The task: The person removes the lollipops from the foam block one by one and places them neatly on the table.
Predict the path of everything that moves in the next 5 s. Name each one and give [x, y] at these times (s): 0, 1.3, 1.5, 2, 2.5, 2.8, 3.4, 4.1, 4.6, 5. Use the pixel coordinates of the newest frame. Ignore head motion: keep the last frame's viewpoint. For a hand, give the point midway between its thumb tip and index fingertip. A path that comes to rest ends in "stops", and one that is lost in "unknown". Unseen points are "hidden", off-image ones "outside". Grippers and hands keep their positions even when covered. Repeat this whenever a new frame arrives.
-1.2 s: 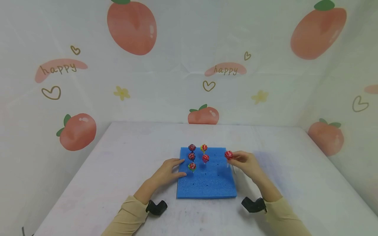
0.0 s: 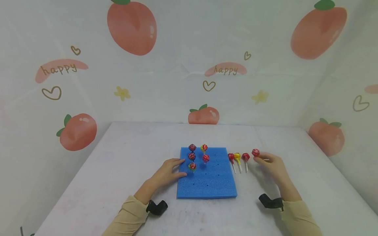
right hand: [254, 157] [256, 164] [256, 165] [255, 165] [254, 164] [254, 162] [236, 154] [209, 161] [205, 162] [204, 163]

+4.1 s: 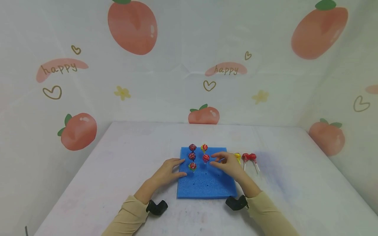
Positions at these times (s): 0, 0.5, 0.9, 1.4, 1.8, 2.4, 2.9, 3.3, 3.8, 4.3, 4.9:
purple and red lollipop: [206, 159] [206, 159] [206, 159] [206, 158] [207, 155] [211, 154] [217, 152] [224, 151] [237, 149] [252, 148] [264, 150]
right hand: [209, 161] [205, 162] [204, 163] [204, 161] [205, 160] [209, 158] [216, 156] [223, 155] [235, 153] [250, 151] [263, 154]

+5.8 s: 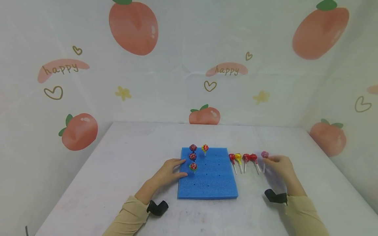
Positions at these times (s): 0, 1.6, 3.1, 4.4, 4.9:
right hand: [265, 161] [262, 161] [213, 153] [203, 153] [205, 150]

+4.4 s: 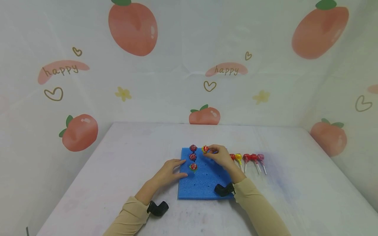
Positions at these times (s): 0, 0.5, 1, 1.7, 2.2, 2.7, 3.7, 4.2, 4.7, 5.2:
yellow and red lollipop: [205, 149] [207, 146] [209, 145] [214, 148] [220, 149] [232, 148] [260, 149] [269, 151] [272, 154] [271, 156]
right hand: [203, 153] [205, 150] [206, 149] [212, 152] [219, 154] [230, 152] [258, 153] [268, 156] [272, 158] [270, 162]

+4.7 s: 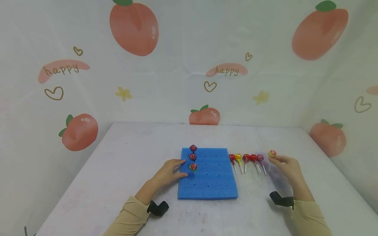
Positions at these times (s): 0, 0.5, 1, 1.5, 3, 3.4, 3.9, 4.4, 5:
right hand: [272, 159] [270, 163] [270, 164] [269, 165] [245, 153] [220, 161] [200, 170] [193, 172] [191, 172]

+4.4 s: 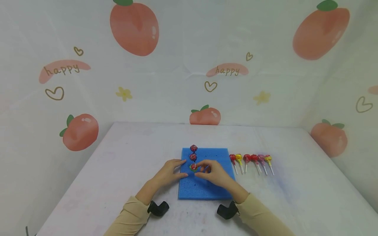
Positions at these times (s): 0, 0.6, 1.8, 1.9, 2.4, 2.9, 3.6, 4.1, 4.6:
green and red lollipop: [193, 167] [193, 168] [193, 167] [193, 167] [194, 164] [198, 161] [209, 157] [222, 154] [241, 151]
right hand: [193, 172] [191, 172] [192, 171] [192, 171] [193, 168] [197, 165] [207, 161] [221, 158] [240, 154]

